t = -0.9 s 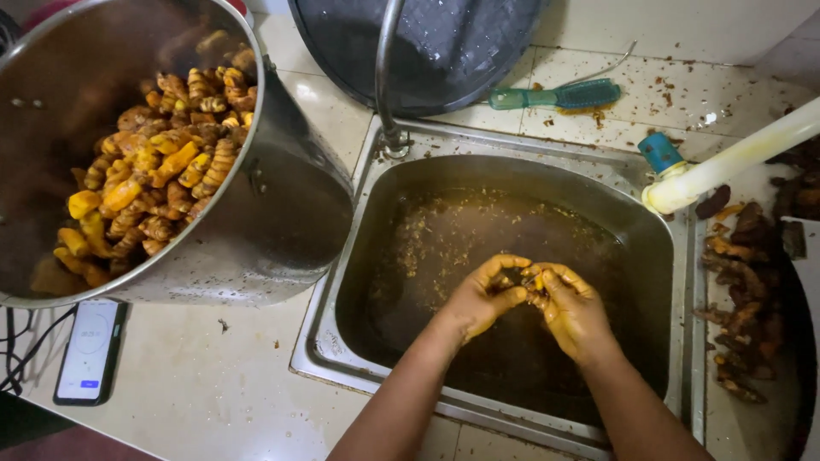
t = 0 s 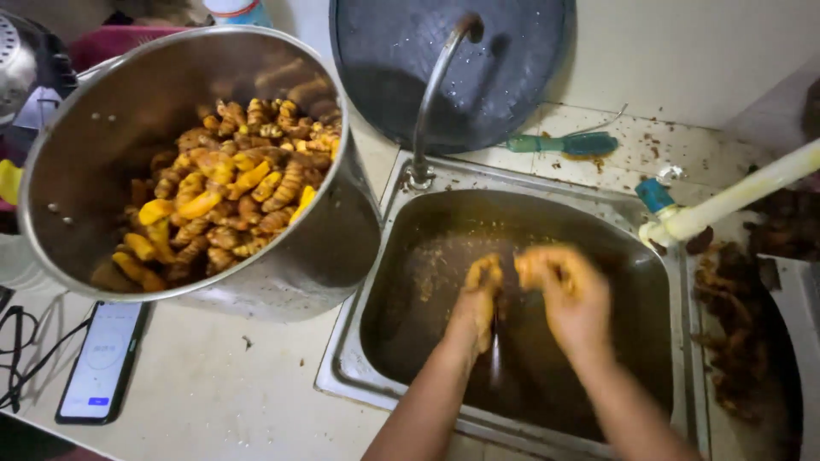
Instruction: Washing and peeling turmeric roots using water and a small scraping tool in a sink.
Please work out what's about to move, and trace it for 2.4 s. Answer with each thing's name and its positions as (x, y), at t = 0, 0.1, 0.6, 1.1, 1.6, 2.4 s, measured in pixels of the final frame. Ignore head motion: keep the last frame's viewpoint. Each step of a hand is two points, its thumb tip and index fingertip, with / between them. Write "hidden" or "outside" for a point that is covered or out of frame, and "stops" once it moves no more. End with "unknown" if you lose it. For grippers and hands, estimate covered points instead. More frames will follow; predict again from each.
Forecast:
small turmeric root piece: (525, 268) (499, 211) hidden hidden hidden hidden
small scraping knife: (496, 343) (497, 339) (458, 323) (458, 299) (458, 274) hidden
handful of turmeric roots: hidden hidden hidden hidden (522, 345) (562, 325)
left hand: (498, 273)/(500, 264) (483, 265)/(487, 258) (447, 251)/(442, 240) (428, 276)/(419, 255) (470, 275)/(441, 270) (569, 342)/(563, 309)
right hand: (536, 260)/(537, 256) (502, 203)/(507, 195) (421, 166)/(430, 151) (476, 330)/(469, 309) (544, 303)/(504, 317) (564, 307)/(561, 273)

